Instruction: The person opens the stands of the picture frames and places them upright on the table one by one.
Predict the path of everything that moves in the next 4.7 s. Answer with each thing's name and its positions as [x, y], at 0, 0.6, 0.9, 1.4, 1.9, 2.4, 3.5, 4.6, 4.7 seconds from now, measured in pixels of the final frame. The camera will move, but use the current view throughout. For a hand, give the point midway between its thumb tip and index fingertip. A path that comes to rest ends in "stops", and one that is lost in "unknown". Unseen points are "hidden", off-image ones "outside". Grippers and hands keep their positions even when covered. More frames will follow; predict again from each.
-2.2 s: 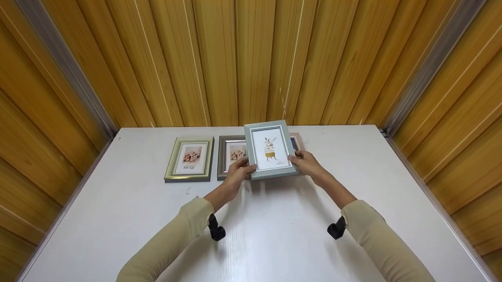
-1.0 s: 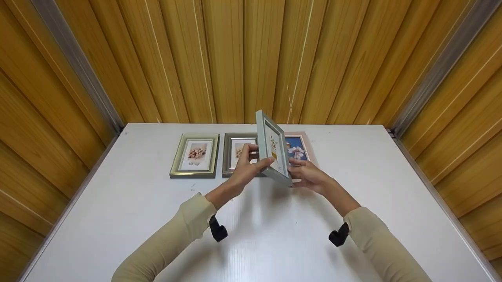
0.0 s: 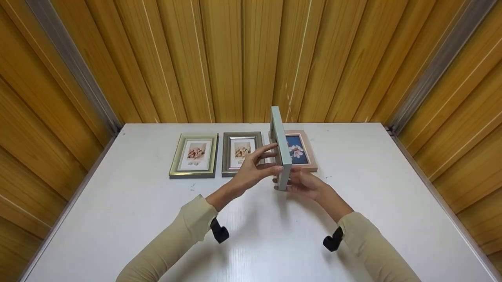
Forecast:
gray-blue picture frame with vase drawing: [280, 148] [282, 150] [282, 150] [285, 150] [287, 149] [290, 150] [284, 148] [325, 135] hidden
left hand: [284, 158] [284, 158] [285, 159] [282, 157] [275, 155] [265, 149] [277, 154] [304, 151] unknown
right hand: [284, 172] [286, 174] [286, 174] [289, 175] [290, 173] [293, 175] [302, 167] [348, 148] unknown

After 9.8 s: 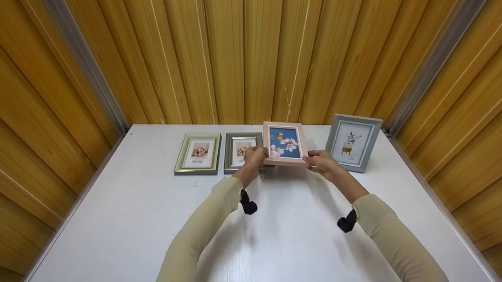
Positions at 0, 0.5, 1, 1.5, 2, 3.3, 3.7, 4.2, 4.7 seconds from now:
left hand: [271, 155] [270, 151] [277, 149] [283, 149] [291, 146] [281, 152] [270, 149] [269, 149] [280, 149]
right hand: [310, 158] [306, 164] [299, 164] [295, 167] [292, 170] [289, 171] [290, 173] [292, 172] [296, 166]

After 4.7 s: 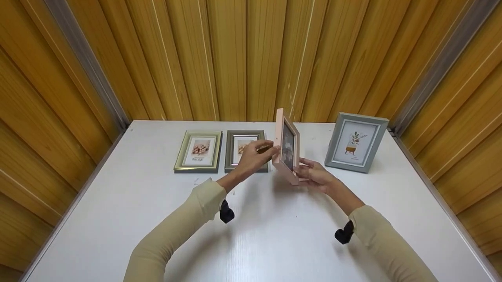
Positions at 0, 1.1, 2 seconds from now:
pink picture frame with blue flower picture: [287, 146] [296, 138] hidden
right hand: [298, 166] [318, 149] unknown

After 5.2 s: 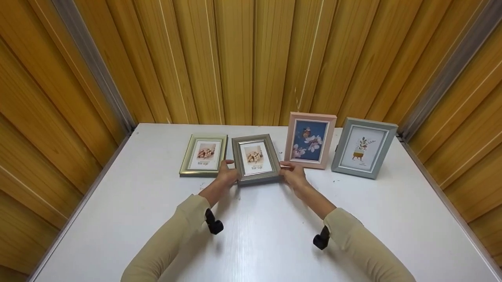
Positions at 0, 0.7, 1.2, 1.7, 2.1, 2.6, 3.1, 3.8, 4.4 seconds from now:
silver-gray picture frame with bouquet picture: [256, 158] [259, 157] [266, 149] [273, 149] [279, 150] [286, 151] stops
left hand: [240, 172] [243, 175] [251, 168] [267, 167] [282, 169] [286, 170] [288, 176] [268, 168] [261, 163]
right hand: [283, 172] [285, 171] [291, 169] [288, 171] [282, 175] [284, 179] stops

